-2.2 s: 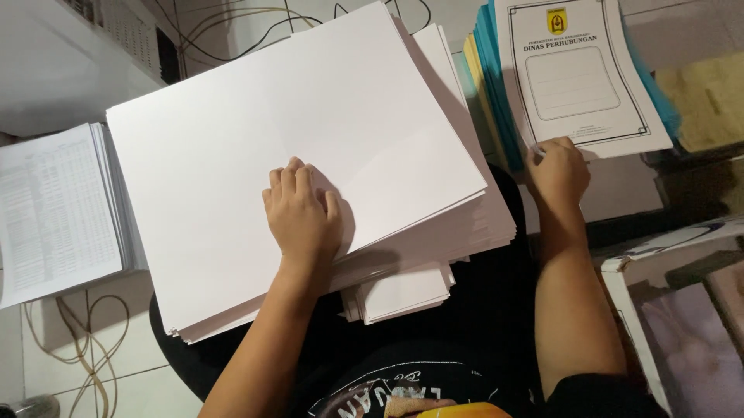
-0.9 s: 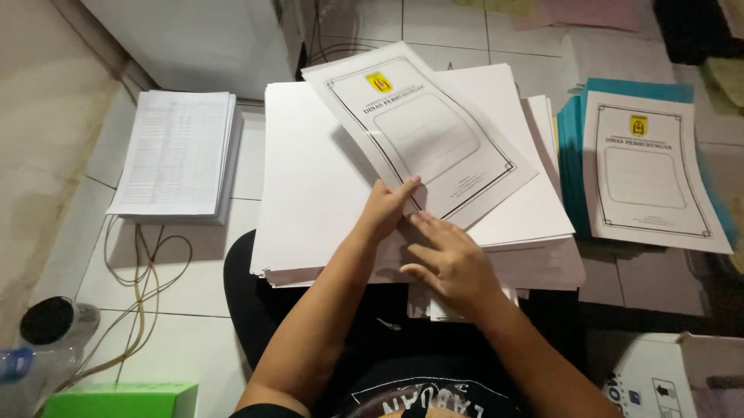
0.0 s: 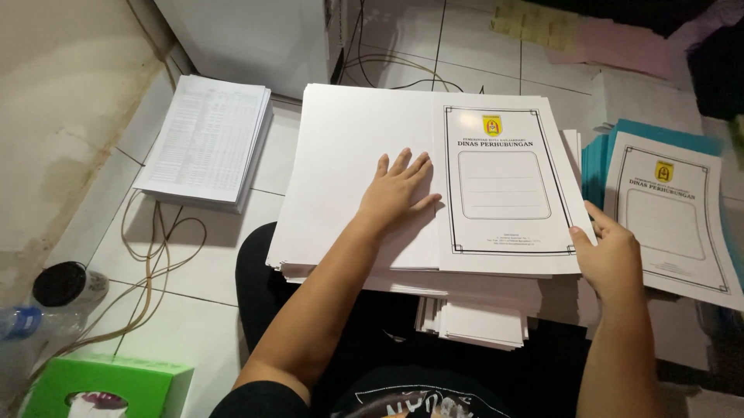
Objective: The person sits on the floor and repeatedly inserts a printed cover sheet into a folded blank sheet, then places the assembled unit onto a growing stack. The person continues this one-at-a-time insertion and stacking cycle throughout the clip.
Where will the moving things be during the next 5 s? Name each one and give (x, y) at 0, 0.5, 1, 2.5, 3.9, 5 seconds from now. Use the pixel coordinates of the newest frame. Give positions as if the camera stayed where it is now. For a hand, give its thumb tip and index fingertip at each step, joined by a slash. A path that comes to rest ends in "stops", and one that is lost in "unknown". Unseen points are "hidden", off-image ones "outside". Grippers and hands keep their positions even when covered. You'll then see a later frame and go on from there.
white printed cover folder: (506, 183) (503, 187) (485, 160) (431, 182) (438, 190) (448, 183)
white printed cover folder: (665, 218) (665, 218) (665, 218) (665, 218) (665, 218) (685, 214)
left hand: (439, 199)/(429, 162) (442, 228)/(433, 169) (428, 182)/(434, 169) (406, 198)/(402, 172) (458, 159)/(445, 132) (474, 209)/(455, 175)
right hand: (579, 237)/(590, 208) (597, 217)/(585, 201) (440, 238)/(450, 193) (419, 155)/(428, 130) (501, 228)/(510, 206) (631, 264)/(641, 255)

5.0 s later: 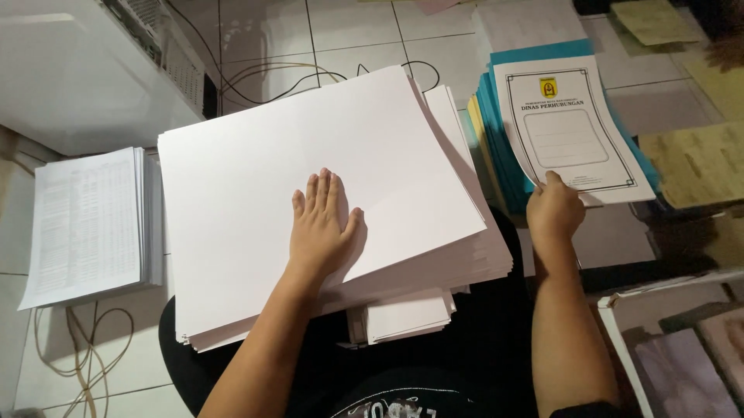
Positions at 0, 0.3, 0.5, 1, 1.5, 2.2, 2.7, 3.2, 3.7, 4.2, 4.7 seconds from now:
white printed cover folder: (566, 131) (562, 135) (563, 133) (564, 125) (342, 172) (373, 168) (369, 173) (359, 171) (305, 192) (302, 196) (304, 187)
left hand: (358, 209)/(333, 178) (357, 208)/(332, 177) (357, 208)/(333, 176) (353, 207)/(333, 174) (321, 195)/(328, 184) (322, 202)/(311, 178) (340, 208)/(314, 177) (340, 211)/(315, 180) (255, 205)/(269, 180) (297, 201)/(279, 172) (294, 204)/(284, 177)
right hand: (541, 193)/(547, 181) (540, 196)/(543, 189) (540, 191)/(549, 176) (559, 172)/(562, 170) (333, 269)/(338, 257) (465, 188)/(468, 157) (455, 195)/(463, 170) (468, 137)/(417, 126) (333, 232)/(327, 198) (335, 233)/(325, 201) (290, 131)/(290, 101)

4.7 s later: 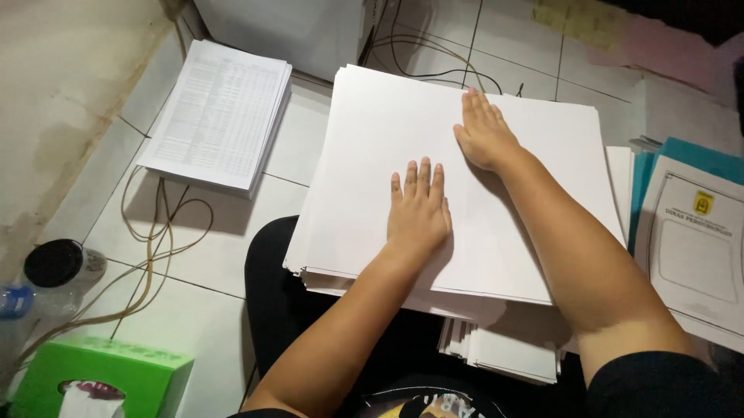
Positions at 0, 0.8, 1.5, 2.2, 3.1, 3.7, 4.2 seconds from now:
white printed cover folder: (453, 188) (479, 204) (479, 199) (489, 207) stops
white printed cover folder: (697, 253) (697, 253) (697, 253) (697, 253) (721, 264) (706, 270) outside
left hand: (439, 200)/(437, 169) (461, 244)/(469, 211) (487, 122)/(474, 98) (477, 214)/(487, 182) (472, 214)/(486, 186) (471, 216)/(485, 183) (491, 207)/(500, 203)
right hand: (457, 129)/(467, 100) (507, 273)/(525, 244) (534, 270)/(551, 242) (641, 290)/(630, 261) (689, 303)/(695, 300) (636, 323)/(641, 302) outside

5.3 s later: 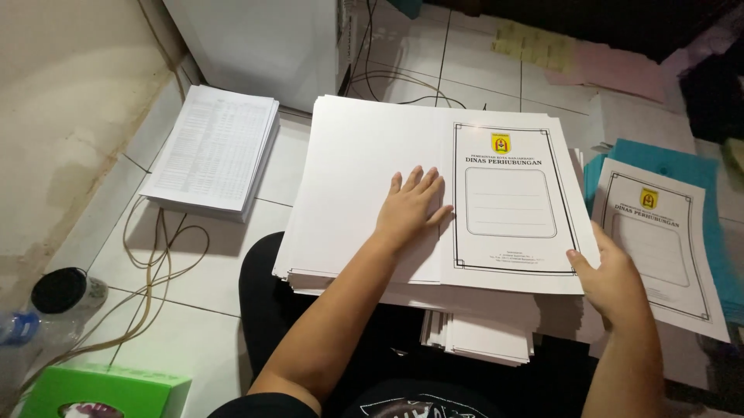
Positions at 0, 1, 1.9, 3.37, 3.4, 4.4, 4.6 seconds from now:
white printed cover folder: (511, 200) (512, 191) (436, 195) (446, 200) (447, 201) (440, 195) (445, 191)
left hand: (451, 211)/(441, 182) (452, 209)/(441, 177) (270, 166)/(284, 155) (413, 218)/(404, 186) (417, 221)/(408, 188) (459, 119)/(445, 96) (464, 148)/(456, 119)
right hand: (576, 259)/(589, 227) (656, 214)/(586, 188) (432, 242)/(431, 213) (424, 270)/(435, 233) (437, 266)/(449, 232) (520, 250)/(536, 220) (522, 249)/(536, 221)

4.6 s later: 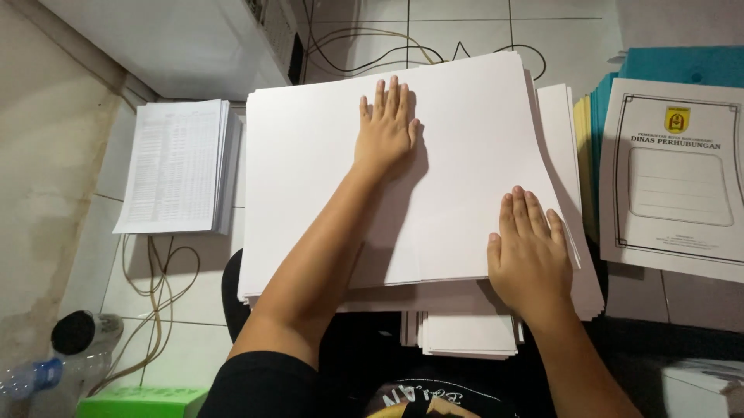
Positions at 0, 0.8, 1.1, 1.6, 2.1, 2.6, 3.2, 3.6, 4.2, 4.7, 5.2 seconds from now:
white printed cover folder: (405, 176) (374, 201) (366, 198) (287, 217) stops
white printed cover folder: (678, 178) (678, 178) (678, 178) (678, 178) (702, 190) outside (442, 165) (475, 178) (473, 174) (484, 172) (397, 163)
left hand: (416, 122)/(402, 87) (393, 257)/(386, 216) (385, 261)/(388, 219) (406, 239)/(404, 216) (412, 233)/(409, 221) (402, 222)/(414, 221) (385, 225)/(384, 191) (396, 224)/(386, 196) (410, 232)/(389, 189) (395, 234)/(396, 194) (293, 224)/(327, 184)
right hand: (495, 237)/(511, 198) (373, 157)/(380, 121) (352, 123)/(366, 93) (561, 258)/(557, 235) (638, 249)/(639, 241) (687, 212)/(693, 189) (524, 249)/(561, 203) (563, 239)/(573, 203) (556, 238)/(572, 205) (566, 194)/(494, 166) (401, 242)/(398, 208)

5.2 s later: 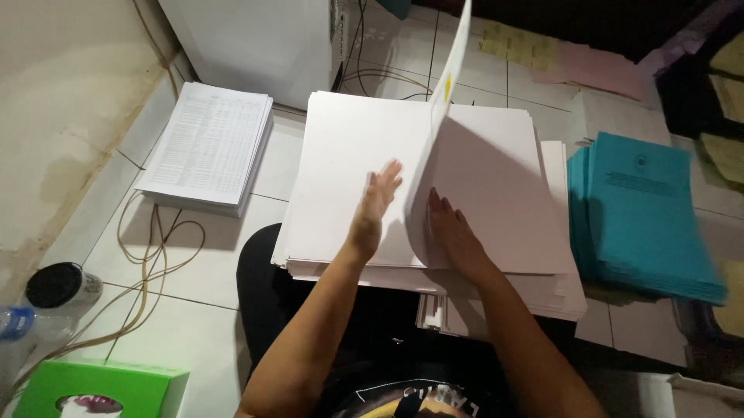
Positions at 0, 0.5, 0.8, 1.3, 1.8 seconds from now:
white printed cover folder: (439, 163) (435, 181) (436, 180) (440, 183) (432, 179)
left hand: (373, 175)/(392, 159) (426, 200)/(424, 171) (419, 206)/(417, 178) (413, 207)/(412, 179) (428, 197)/(426, 169)
right hand: (433, 226)/(431, 201) (432, 232)/(428, 199) (423, 180)/(431, 153) (426, 156)/(433, 133) (514, 235)/(542, 214)

